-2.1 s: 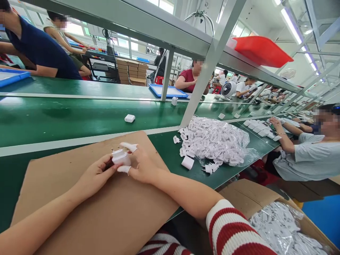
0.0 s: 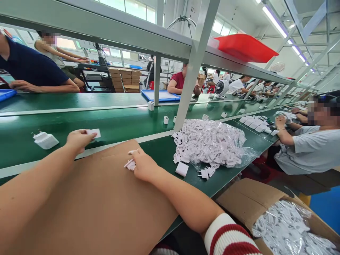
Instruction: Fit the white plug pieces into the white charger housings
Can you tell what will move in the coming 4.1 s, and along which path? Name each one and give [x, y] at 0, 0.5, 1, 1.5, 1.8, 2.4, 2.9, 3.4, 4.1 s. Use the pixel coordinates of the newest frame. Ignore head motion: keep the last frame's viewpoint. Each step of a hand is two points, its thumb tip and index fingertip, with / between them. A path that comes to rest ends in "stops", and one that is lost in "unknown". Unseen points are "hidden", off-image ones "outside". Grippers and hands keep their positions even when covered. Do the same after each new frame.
white charger housing: [94, 133] [109, 172] [108, 179] [106, 183] [107, 182] [108, 161] [89, 136] [66, 144] [66, 144]
white plug piece: [130, 165] [127, 169] [97, 176] [98, 182] [101, 181] [105, 156] [87, 132] [61, 138] [61, 138]
white charger housing: [166, 120] [166, 120] [166, 120] [166, 120] [166, 120] [166, 120] [166, 120] [166, 120] [126, 158]
white plug piece: hidden hidden hidden hidden hidden hidden hidden [151, 155] [136, 161]
left hand: [101, 134]/[94, 133] [123, 170]/[121, 163] [124, 181]/[127, 171] [124, 180]/[125, 178] [124, 180]/[123, 180] [121, 160]/[118, 152] [99, 138]/[89, 135] [126, 131]/[117, 126] [118, 170]/[122, 161]
right hand: [133, 167]/[127, 157] [143, 165]/[134, 155] [123, 166]/[125, 158] [130, 172]/[117, 169] [131, 171]/[123, 172] [141, 151]/[142, 140] [173, 145]/[173, 140] [153, 156]/[151, 154] [130, 166]/[134, 157]

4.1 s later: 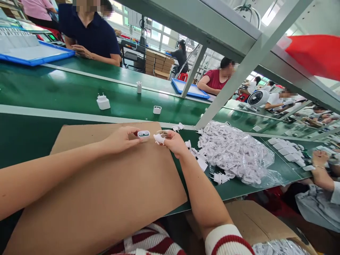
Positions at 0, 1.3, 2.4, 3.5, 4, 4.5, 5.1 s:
white charger housing: [143, 135] [121, 151] [116, 152] hidden hidden [34, 94] [34, 94]
white plug piece: [159, 139] [127, 148] [124, 149] hidden hidden [26, 92] [26, 92]
white charger housing: [157, 110] [157, 110] [157, 110] hidden hidden [120, 113] [132, 150]
white plug piece: hidden hidden hidden hidden hidden [173, 130] [119, 143]
left hand: [143, 141]/[145, 134] [142, 154]/[141, 153] [142, 154]/[141, 154] unknown
right hand: [155, 140]/[158, 135] [144, 146]/[139, 143] [149, 148]/[145, 148] [168, 129]/[169, 127] [163, 129]/[166, 126] [159, 132]/[159, 127] [150, 147]/[142, 139]

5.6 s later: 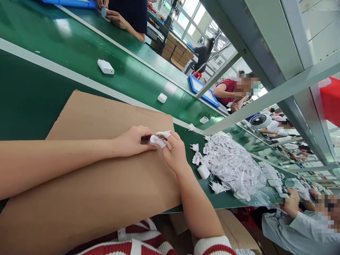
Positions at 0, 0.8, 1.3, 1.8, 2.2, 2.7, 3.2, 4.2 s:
white charger housing: [155, 141] [154, 142] [160, 143] [160, 94] [157, 90] stops
white plug piece: [159, 140] [157, 142] [165, 142] [165, 89] [161, 83] stops
white charger housing: [162, 98] [162, 98] [162, 98] [162, 98] [147, 92] [119, 81] [143, 126] [153, 142]
white plug piece: hidden hidden hidden hidden hidden [183, 131] [173, 135] [166, 140]
left hand: [157, 147]/[155, 142] [157, 147]/[154, 143] [158, 147]/[155, 142] [156, 98]/[152, 92] [139, 78]/[130, 69] [131, 80]/[122, 78] [154, 134]/[151, 125] [153, 150]/[154, 142]
right hand: [164, 143]/[156, 135] [166, 145]/[156, 135] [164, 143]/[156, 140] [183, 130]/[189, 124] [181, 130]/[187, 127] [183, 133]/[182, 129] [172, 133]/[171, 128] [164, 137]/[165, 131]

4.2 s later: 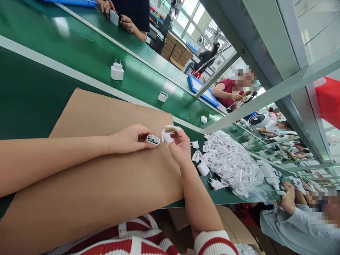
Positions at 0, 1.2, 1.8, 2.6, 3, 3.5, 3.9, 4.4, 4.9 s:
white charger housing: [153, 140] [148, 141] [148, 140] [147, 141] [147, 130] [140, 79] [127, 74] stops
white plug piece: [166, 137] [160, 136] [152, 139] [151, 138] [150, 126] [142, 74] [130, 66] stops
white charger housing: [163, 96] [163, 96] [163, 96] [163, 96] [163, 96] [163, 96] [95, 41] [137, 98] [136, 121]
empty white charger housing: [203, 169] [203, 169] [203, 169] [203, 169] [203, 169] [192, 156] [180, 142] [159, 134] [150, 143]
left hand: [154, 147]/[154, 139] [151, 149]/[152, 142] [153, 148]/[147, 145] [152, 147]/[149, 144] [151, 135]/[150, 126] [140, 91]/[137, 81] [112, 63]/[95, 58] [131, 107]/[125, 97] [137, 130]/[133, 123]
right hand: [164, 134]/[166, 129] [163, 138]/[164, 128] [157, 142]/[149, 134] [157, 142]/[148, 136] [175, 161]/[184, 145] [185, 156]/[180, 151] [179, 138]/[175, 133] [158, 140]/[158, 125] [153, 144]/[149, 136]

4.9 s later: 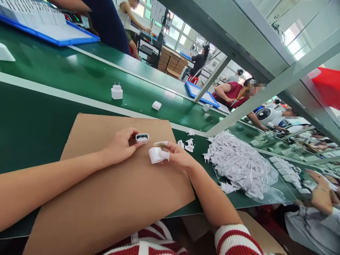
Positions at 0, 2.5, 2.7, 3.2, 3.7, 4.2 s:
white charger housing: [142, 138] hidden hidden hidden hidden [151, 145]
empty white charger housing: [156, 154] [185, 161] [246, 177] hidden hidden hidden
white charger housing: hidden hidden hidden [207, 117] [207, 117] [199, 119]
right hand: [158, 155]/[154, 147] [175, 164]/[172, 151] [238, 171]/[234, 164] unknown

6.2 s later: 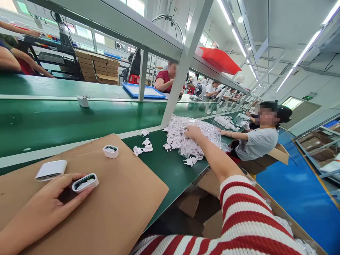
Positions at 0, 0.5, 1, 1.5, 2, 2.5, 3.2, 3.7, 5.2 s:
white charger housing: [85, 183] [85, 183] [85, 183] [84, 186] [85, 189] [84, 191] [87, 190] stops
white plug piece: hidden hidden hidden hidden hidden [144, 137] [97, 171] [87, 187] [87, 187]
right hand: [185, 132]/[186, 130] [169, 119]/[170, 117] [175, 126]/[176, 125] [174, 131]/[174, 124] [168, 134]/[167, 133] [147, 137]/[144, 135] [90, 175]/[97, 166] [88, 188]/[81, 186] [103, 185]/[95, 187]

